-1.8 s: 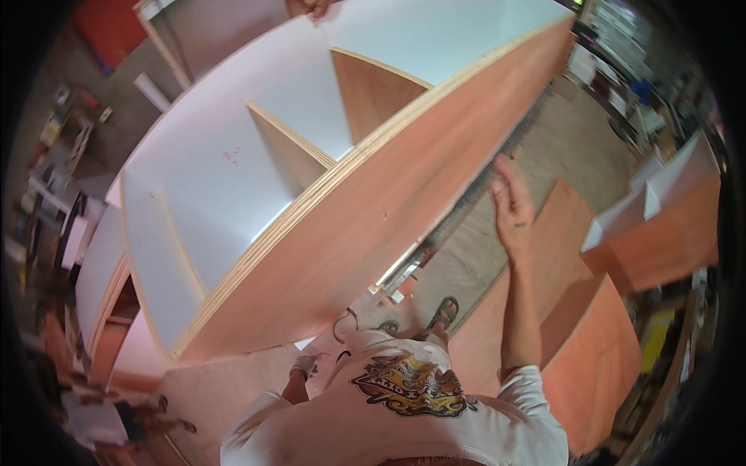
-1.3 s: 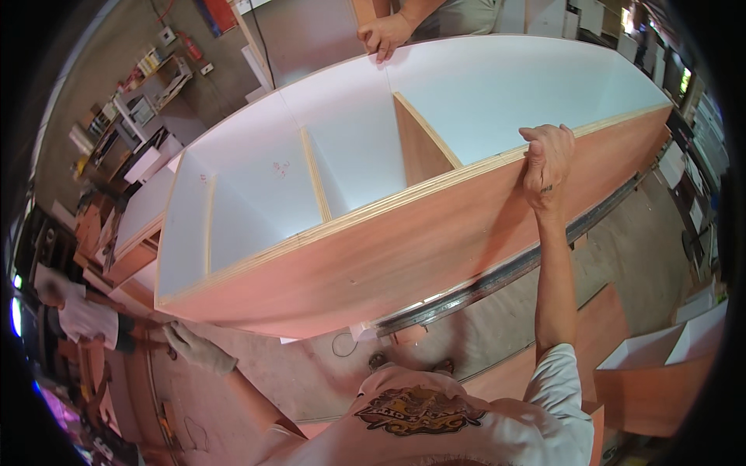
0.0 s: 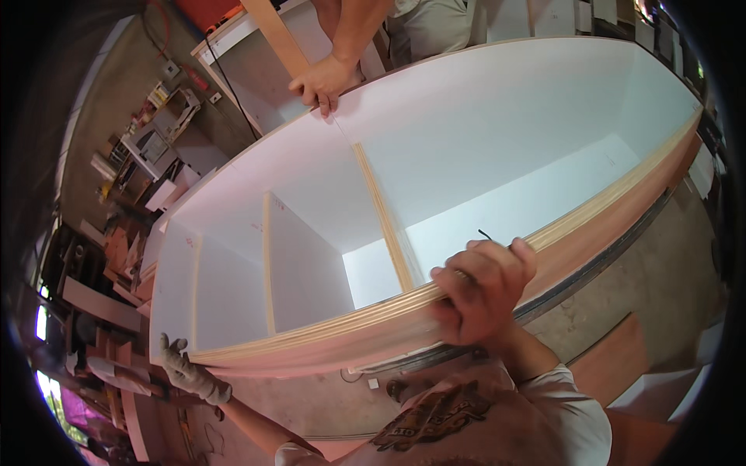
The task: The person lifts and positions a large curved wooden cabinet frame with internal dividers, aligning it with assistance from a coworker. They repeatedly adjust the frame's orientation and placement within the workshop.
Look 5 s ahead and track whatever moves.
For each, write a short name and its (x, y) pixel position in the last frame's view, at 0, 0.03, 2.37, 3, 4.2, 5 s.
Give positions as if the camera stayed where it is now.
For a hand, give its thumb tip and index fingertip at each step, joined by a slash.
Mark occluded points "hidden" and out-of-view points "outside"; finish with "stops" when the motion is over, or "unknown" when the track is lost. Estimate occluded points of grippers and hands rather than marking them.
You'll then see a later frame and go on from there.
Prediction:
large wooden cabinet frame with white interior and dividers: (402, 256) (405, 253) (403, 243) (410, 232) (403, 241) (409, 232)
right hand: (432, 301)/(441, 268) (435, 299)/(443, 267) (451, 288)/(451, 257) (445, 288)/(442, 260) (454, 280)/(452, 254) (452, 284)/(450, 257)

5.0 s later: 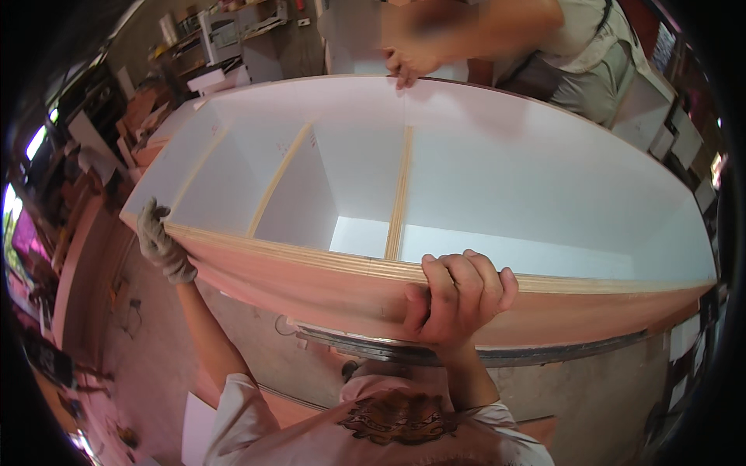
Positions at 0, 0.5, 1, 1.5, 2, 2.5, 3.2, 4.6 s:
large wooden cabinet frame with white interior and dividers: (402, 231) (417, 232) (406, 229) (381, 233) (381, 238) (377, 236) (375, 242) (381, 255)
right hand: (418, 284)/(428, 260) (407, 283)/(420, 260) (409, 284)/(422, 258) (418, 284)/(431, 259) (421, 283)/(432, 258) (421, 281)/(434, 258) (428, 285)/(444, 260) (449, 298)/(466, 270)

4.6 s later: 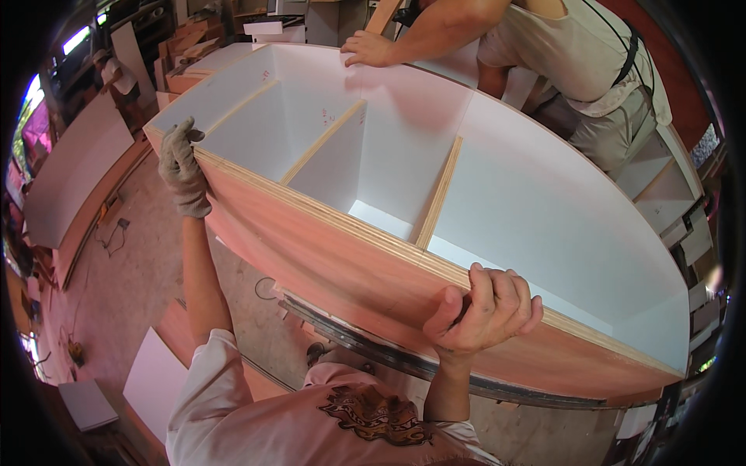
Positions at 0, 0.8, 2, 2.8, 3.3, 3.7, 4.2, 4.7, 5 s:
large wooden cabinet frame with white interior and dividers: (402, 231) (412, 243) (358, 229) (314, 190) (307, 186) (326, 185) (309, 186) (316, 187) (321, 188)
left hand: (178, 138)/(188, 119) (179, 138)/(190, 118) (188, 137)/(197, 122) (273, 100)/(272, 96) (251, 55)/(250, 53) (244, 79)/(236, 75) (241, 84)/(236, 83) stops

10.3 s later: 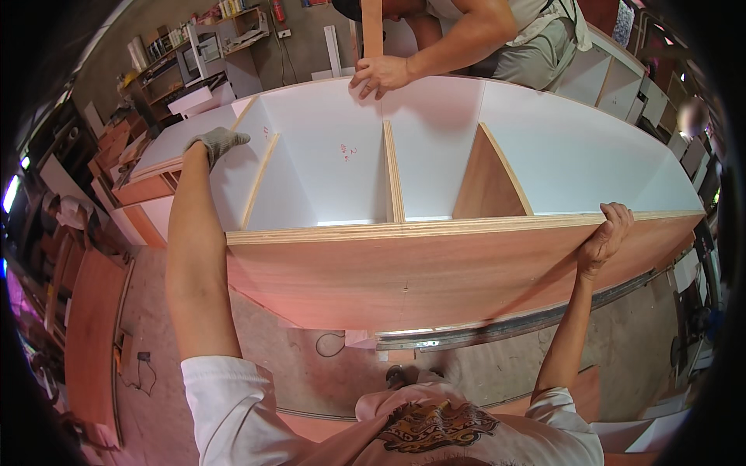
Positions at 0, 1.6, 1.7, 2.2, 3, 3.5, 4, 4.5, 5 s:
large wooden cabinet frame with white interior and dividers: (449, 218) (446, 222) (446, 221) (444, 213) (436, 213) stops

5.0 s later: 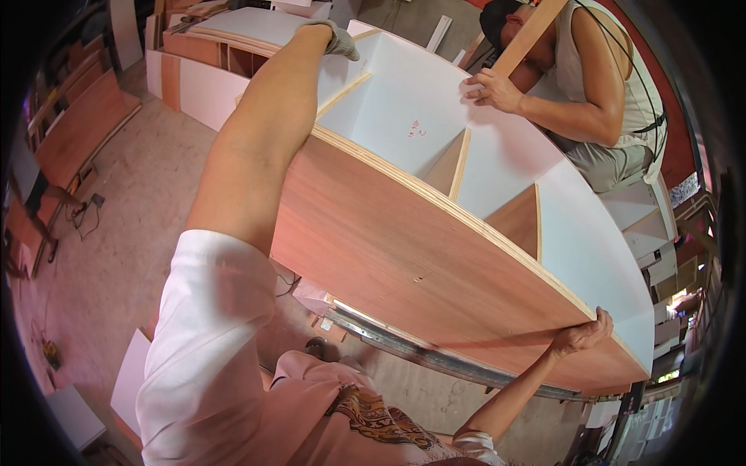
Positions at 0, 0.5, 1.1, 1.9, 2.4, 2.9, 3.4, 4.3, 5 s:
large wooden cabinet frame with white interior and dividers: (476, 227) (475, 226) (475, 226) (479, 226) (478, 228) (484, 237) (516, 258) (541, 275) (574, 301)
left hand: (352, 61)/(338, 45) (353, 61)/(339, 46) (353, 61)/(339, 46) (352, 60)/(340, 47) (354, 60)/(338, 48) (329, 53)/(324, 48) (337, 51)/(324, 49) (367, 57)/(357, 59) (418, 58)/(409, 60)
right hand: (598, 324)/(601, 309) (598, 324)/(601, 308) (598, 324)/(601, 308) (597, 324)/(599, 309) (596, 323)/(600, 309) (593, 322)/(595, 307) (593, 316)/(592, 307) (593, 315)/(593, 308) (592, 305)/(591, 302)

